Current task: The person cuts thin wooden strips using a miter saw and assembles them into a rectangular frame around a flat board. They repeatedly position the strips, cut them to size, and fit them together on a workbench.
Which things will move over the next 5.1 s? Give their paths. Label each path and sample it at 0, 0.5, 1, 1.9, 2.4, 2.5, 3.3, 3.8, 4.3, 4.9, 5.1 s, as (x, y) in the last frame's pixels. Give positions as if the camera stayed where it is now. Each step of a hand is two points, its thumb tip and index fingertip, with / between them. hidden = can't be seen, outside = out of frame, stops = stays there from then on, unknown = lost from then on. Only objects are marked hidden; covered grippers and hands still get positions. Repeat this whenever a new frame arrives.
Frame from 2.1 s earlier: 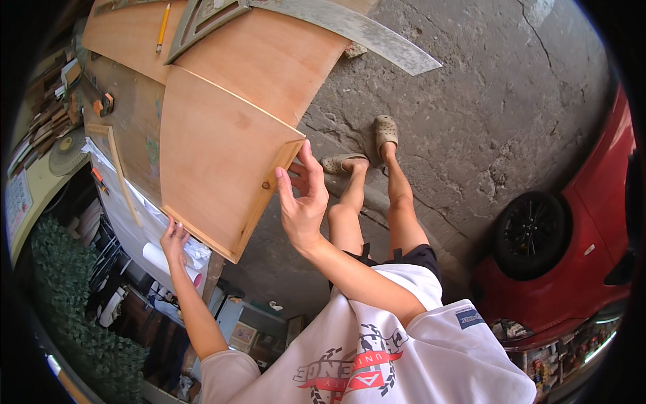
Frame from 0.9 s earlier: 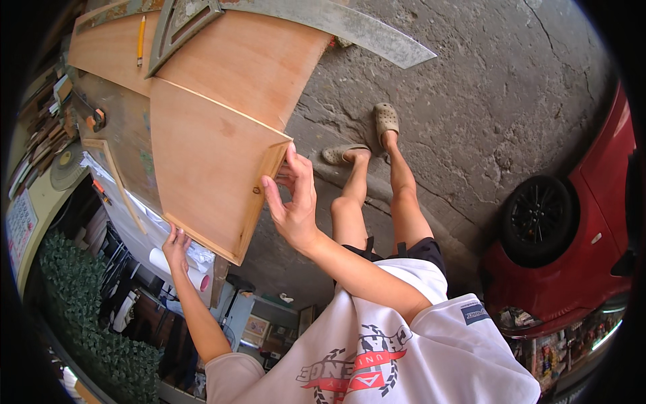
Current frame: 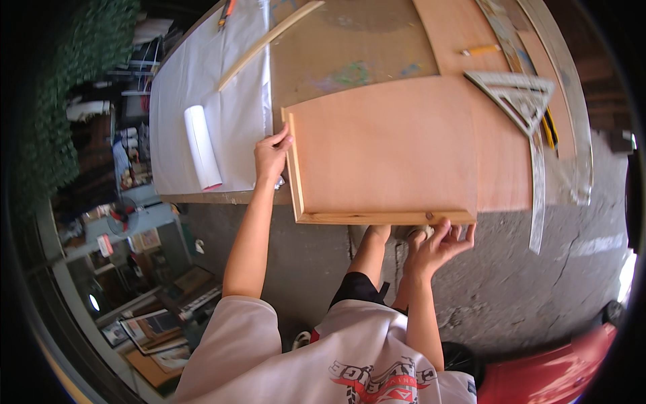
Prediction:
L-shaped wooden frame half with dark knots: (373, 218) (345, 207) (320, 180) (415, 83) outside outside outside stops
L-shaped pale wooden frame half: (271, 35) (271, 35) (271, 35) (271, 35) (252, 58) (246, 74) (247, 61) (373, 232) (360, 216) (364, 216) (365, 212)
left hand: (291, 137)/(286, 126) (304, 145)/(290, 125) (304, 146)/(296, 134) (273, 38)/(265, 29) (251, 64)/(255, 53) (238, 82)/(243, 68) (223, 151)/(241, 129) (358, 245)/(361, 240) (312, 222)/(296, 199) (302, 125)/(287, 108) (300, 128)/(289, 113)
right hand: (447, 222)/(470, 220) (467, 231)/(487, 232) (476, 244)/(494, 241) (550, 125)/(539, 130) (523, 35)/(509, 33) (516, 29)/(502, 31) (518, 119)/(561, 65) (410, 237)/(408, 219) (407, 226)/(397, 201) (491, 231)/(503, 226) (486, 232)/(493, 225)

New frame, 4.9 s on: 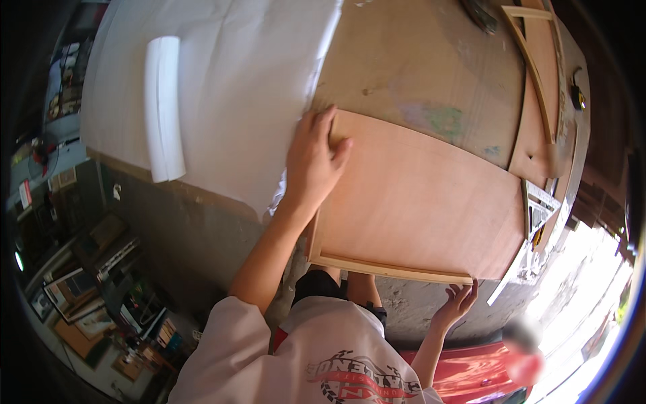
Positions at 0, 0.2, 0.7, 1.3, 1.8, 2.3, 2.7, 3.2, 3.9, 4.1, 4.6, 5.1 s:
L-shaped pale wooden frame half: (389, 271) (388, 273) (386, 262) (362, 240) (381, 251) (379, 254) (379, 256) (381, 254) (384, 265) (385, 268) (364, 263) (368, 266)
left hand: (346, 138)/(334, 105) (338, 138)/(328, 109) (304, 203)/(289, 177) (284, 243)/(273, 227) (316, 255)/(300, 242) (330, 252)/(316, 239) (332, 251)/(317, 239) (333, 250)/(317, 240) (332, 256)/(319, 249) (332, 260)/(319, 253) (334, 270)/(321, 261) (333, 269)/(318, 257)
right hand: (469, 287)/(474, 281) (466, 288)/(469, 280) (455, 283)/(458, 276) (452, 278)/(455, 274) (423, 283)/(441, 272) (393, 261)/(399, 252) (396, 262)/(403, 254) (396, 262)/(402, 254) (387, 209)/(401, 188) (360, 121)/(365, 102) (362, 120)/(365, 106) (359, 123)/(367, 107)

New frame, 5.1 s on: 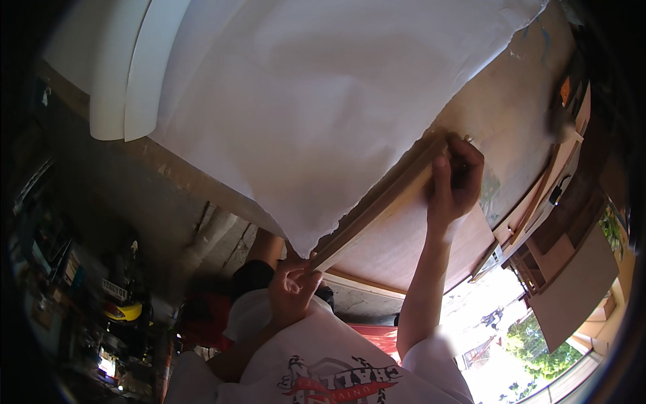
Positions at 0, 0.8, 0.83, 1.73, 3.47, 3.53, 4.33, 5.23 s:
L-shaped wooden frame half with dark knots: (551, 172) (551, 172) (551, 172) (551, 172) (531, 165) (530, 162) (494, 358) (518, 333)
L-shaped pale wooden frame half: (363, 285) (389, 288) (389, 287) (376, 279) (411, 306) stops
left hand: (321, 279)/(305, 263) (364, 294)/(379, 290) (369, 291)/(383, 289) (396, 290)/(405, 294) (522, 167)/(513, 141) (520, 160)/(512, 140) (481, 344)/(473, 342) (505, 321)/(495, 324)
right hand: (435, 156)/(450, 143) (417, 112)/(417, 100) (419, 110)/(417, 98) (436, 73)/(421, 60) (322, 316)/(317, 314) (330, 315)/(324, 312) (453, 344)/(456, 340) (507, 325)/(510, 319)

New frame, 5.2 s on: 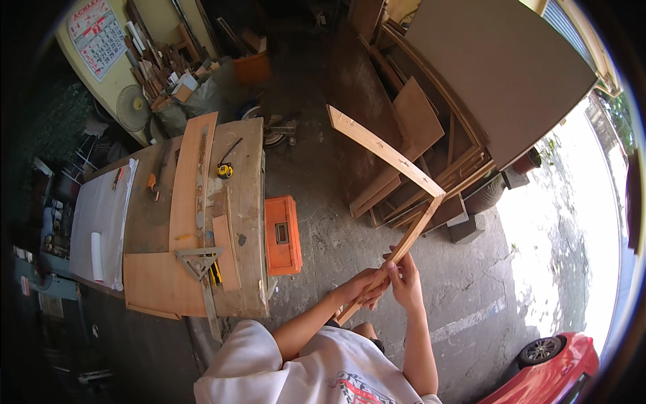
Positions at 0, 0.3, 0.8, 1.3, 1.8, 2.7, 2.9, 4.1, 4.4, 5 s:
L-shaped wooden frame half with dark knots: (412, 237) (400, 175) (379, 71) (322, 45) (277, 34) (240, 38) (248, 42) (285, 83) (289, 97) (299, 107)
left hand: (376, 267)/(383, 287) (378, 211)/(390, 231) (311, 145)/(316, 150) (292, 112)/(296, 115) (264, 95)/(269, 96) (253, 50)/(250, 52) (257, 50)/(256, 53) (281, 91)/(270, 88) (281, 104)/(270, 100) (285, 124)/(274, 123)
right hand: (391, 263)/(391, 252) (392, 195)/(388, 197) (386, 86)/(384, 94) (334, 49)/(341, 54) (287, 34)/(293, 38) (249, 49)/(251, 52) (261, 54)/(260, 56) (263, 102)/(260, 105) (256, 119)/(254, 124) (257, 122)/(252, 125)

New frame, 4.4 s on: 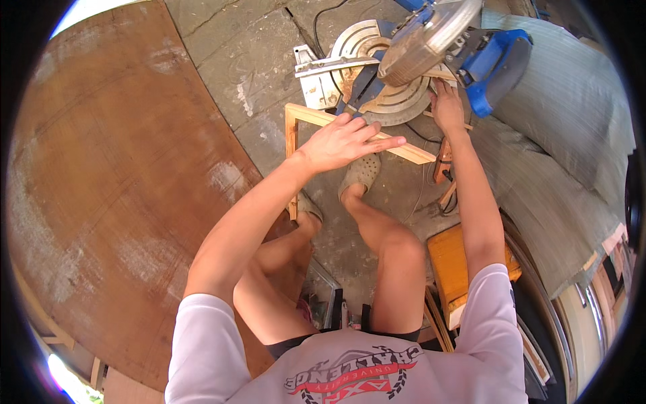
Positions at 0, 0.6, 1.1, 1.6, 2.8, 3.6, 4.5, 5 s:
L-shaped wooden frame half with dark knots: (292, 146) (296, 146) (299, 137) (299, 130) (300, 138) (299, 137) (303, 141) (304, 141)
blue and silver miter saw: (424, 50) (424, 50) (424, 50) (424, 50) (424, 50) (424, 50) (424, 50) (439, 63)
short wooden offcut strip: (440, 74) (436, 94) (431, 157) (432, 148) stops
left hand: (358, 139)/(403, 139) (344, 99)/(375, 89) (345, 76)/(364, 67) (347, 78)/(365, 70) stops
right hand: (437, 100)/(437, 85) (434, 99)/(443, 88) (420, 156)/(425, 142) (304, 169)/(322, 165) (383, 146)/(378, 145) (303, 162)/(309, 166) (402, 158)/(418, 147) (535, 66)/(525, 74)

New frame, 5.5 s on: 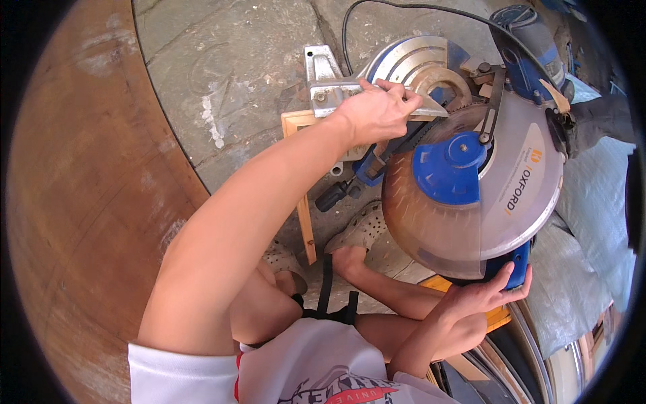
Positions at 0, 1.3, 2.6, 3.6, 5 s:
L-shaped wooden frame half with dark knots: (302, 202) (303, 209) (292, 119) (306, 216) (294, 135)
blue and silver miter saw: (472, 177) (507, 177) (539, 148) (545, 146) (474, 178)
left hand: (383, 112)/(384, 101) (384, 115)/(400, 105) (382, 110)/(413, 106) (386, 109)/(411, 104) (384, 115)/(385, 103)
right hand: (517, 265)/(530, 265) (582, 246)/(584, 238) (286, 179)/(299, 166) unknown

